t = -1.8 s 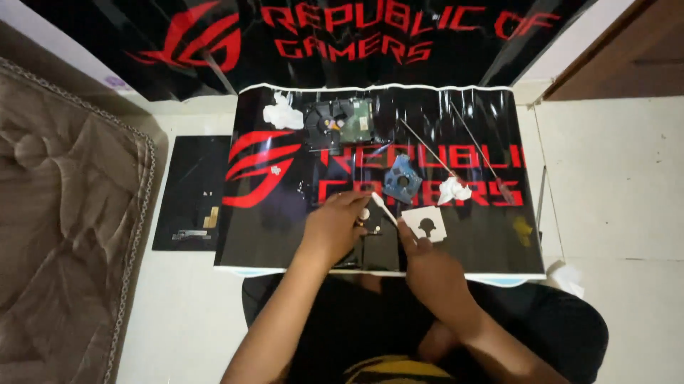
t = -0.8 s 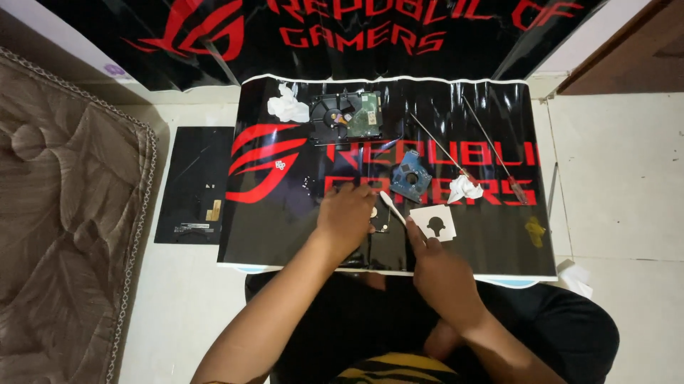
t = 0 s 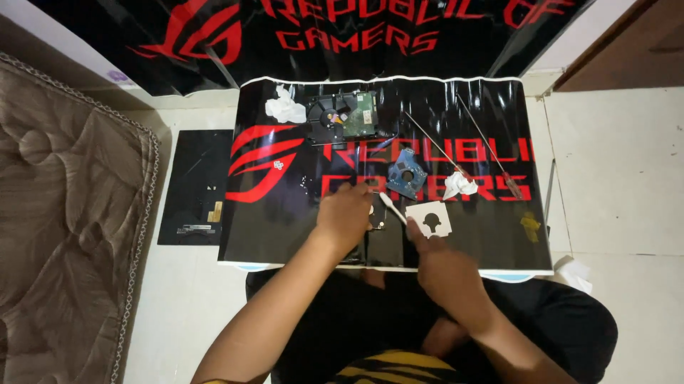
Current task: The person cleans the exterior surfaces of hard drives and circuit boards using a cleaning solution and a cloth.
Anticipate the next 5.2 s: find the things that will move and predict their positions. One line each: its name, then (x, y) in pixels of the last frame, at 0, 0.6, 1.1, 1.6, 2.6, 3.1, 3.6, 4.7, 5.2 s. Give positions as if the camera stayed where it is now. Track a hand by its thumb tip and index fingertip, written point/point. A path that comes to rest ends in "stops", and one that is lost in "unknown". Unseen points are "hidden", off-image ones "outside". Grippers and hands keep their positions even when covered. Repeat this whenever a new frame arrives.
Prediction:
white toothbrush: (401, 217) (396, 240) (396, 218) (394, 225) (399, 221) (397, 221) (395, 220) (397, 232) (404, 227)
left hand: (365, 224)/(367, 196) (363, 222)/(365, 196) (361, 219)/(368, 192) (362, 220)/(367, 192) (363, 217)/(372, 185) (358, 197)/(370, 185) (364, 222)/(371, 191) (361, 230)/(369, 195) (361, 229)/(369, 195)
right hand: (428, 259)/(413, 221) (427, 285)/(411, 243) (422, 262)/(409, 221) stops

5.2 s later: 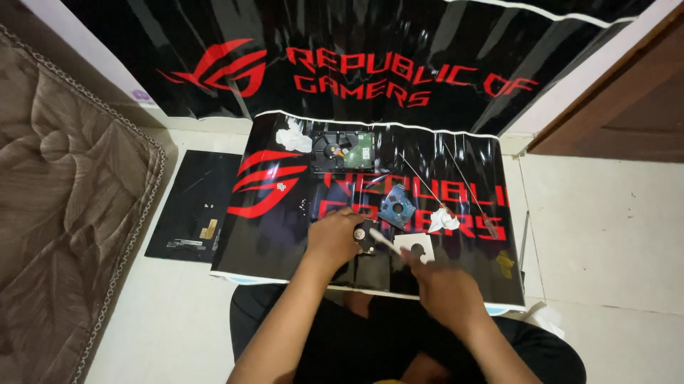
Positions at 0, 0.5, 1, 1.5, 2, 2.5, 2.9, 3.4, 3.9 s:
right hand: (422, 279)/(403, 250) (426, 273)/(412, 242) (418, 272)/(404, 243) (411, 269)/(398, 238) (418, 271)/(403, 243) (416, 277)/(401, 247) (414, 279)/(401, 246) (414, 283)/(400, 253) (413, 287)/(399, 259)

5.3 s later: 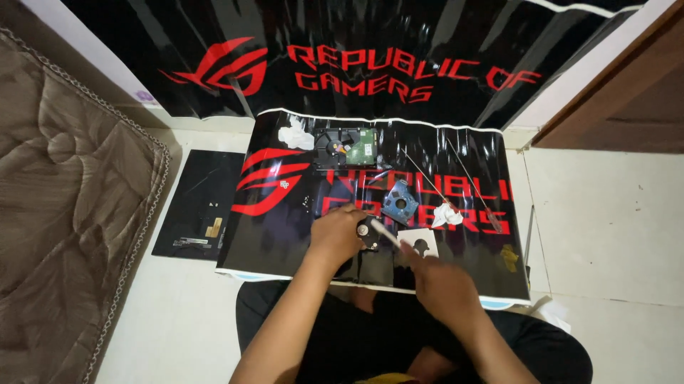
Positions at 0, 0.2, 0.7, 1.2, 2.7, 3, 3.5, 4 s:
white toothbrush: (397, 242) (396, 242) (390, 248) (395, 241) (421, 236) (432, 233) (424, 226) (419, 233)
left hand: (358, 245)/(365, 215) (358, 246)/(365, 216) (358, 247)/(366, 215) (358, 247)/(369, 214) (406, 232)/(388, 196) (394, 221)/(382, 196) (397, 224)/(386, 209) (397, 222)/(383, 198)
right hand: (420, 271)/(405, 242) (419, 274)/(405, 247) (418, 277)/(402, 251) (413, 273)/(403, 243) (440, 276)/(430, 247) (445, 268)/(441, 242) (439, 257)/(431, 234) (436, 263)/(426, 240)

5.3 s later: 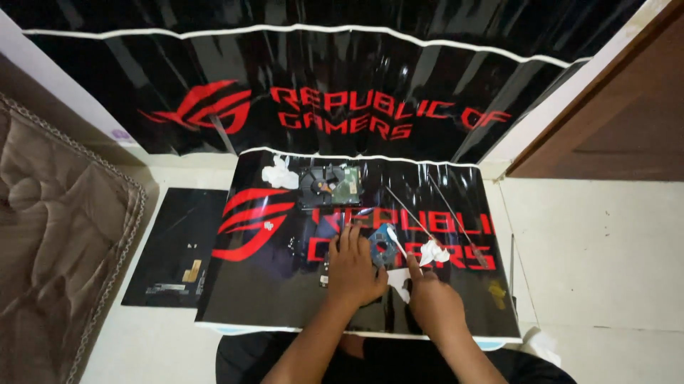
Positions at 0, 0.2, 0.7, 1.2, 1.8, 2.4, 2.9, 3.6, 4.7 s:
white toothbrush: (404, 254) (402, 240) (400, 244) (394, 260) (400, 259) (406, 264) (404, 264) (392, 252) (387, 268)
right hand: (414, 286)/(412, 255) (414, 281)/(411, 243) (413, 281)/(410, 246) (412, 296)/(405, 261) (414, 294)/(410, 263) (428, 305)/(417, 269) (425, 305)/(413, 270) (409, 290)/(402, 255) (408, 305)/(400, 270)

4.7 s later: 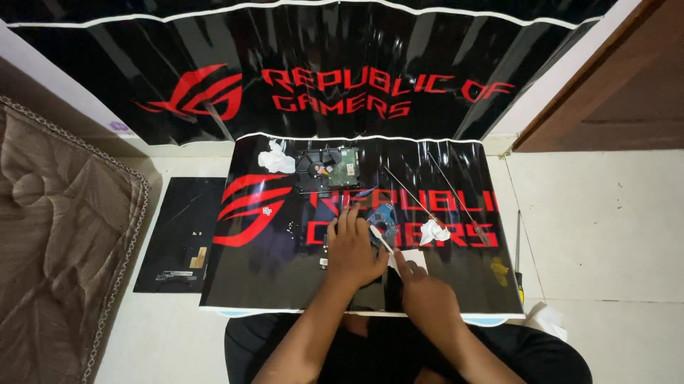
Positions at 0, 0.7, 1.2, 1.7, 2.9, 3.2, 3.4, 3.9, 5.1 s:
white toothbrush: (389, 249) (400, 237) (399, 243) (394, 248) (402, 241) (395, 233) (401, 237) (424, 235) (408, 246)
left hand: (384, 247)/(364, 227) (383, 248)/(365, 229) (384, 248)/(365, 227) (384, 247)/(366, 228) (384, 247)/(365, 226) (381, 251)/(368, 230) (380, 251)/(368, 230) (376, 240)/(369, 211) (375, 240)/(365, 219)
right hand: (411, 284)/(403, 250) (415, 269)/(411, 239) (420, 276)/(410, 244) (413, 285)/(405, 248) (418, 275)/(412, 242) (412, 268)/(402, 235) (423, 270)/(410, 239) (442, 270)/(430, 244) (427, 280)/(413, 251)

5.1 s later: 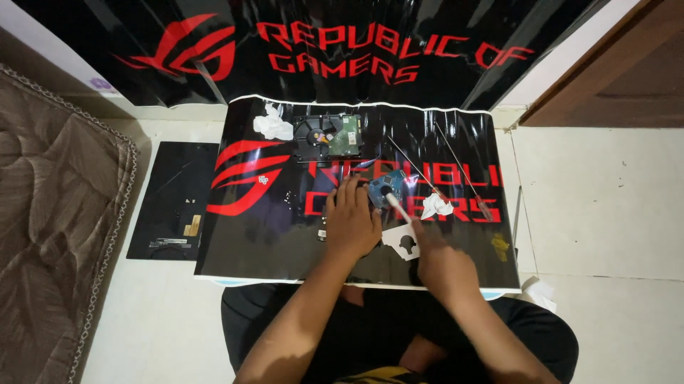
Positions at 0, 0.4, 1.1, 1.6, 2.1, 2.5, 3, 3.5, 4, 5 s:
white toothbrush: (408, 219) (396, 214) (388, 206) (410, 194) (406, 197) (416, 194) (412, 193) (400, 198) (392, 204) (397, 201)
right hand: (426, 253)/(413, 223) (414, 243)/(402, 218) (402, 233)/(397, 213) (422, 228)/(413, 200) (421, 232)/(412, 203) (428, 226)/(419, 197) (419, 234)/(417, 206) (417, 232)/(409, 201) (407, 237)/(402, 205) (412, 240)/(408, 206)

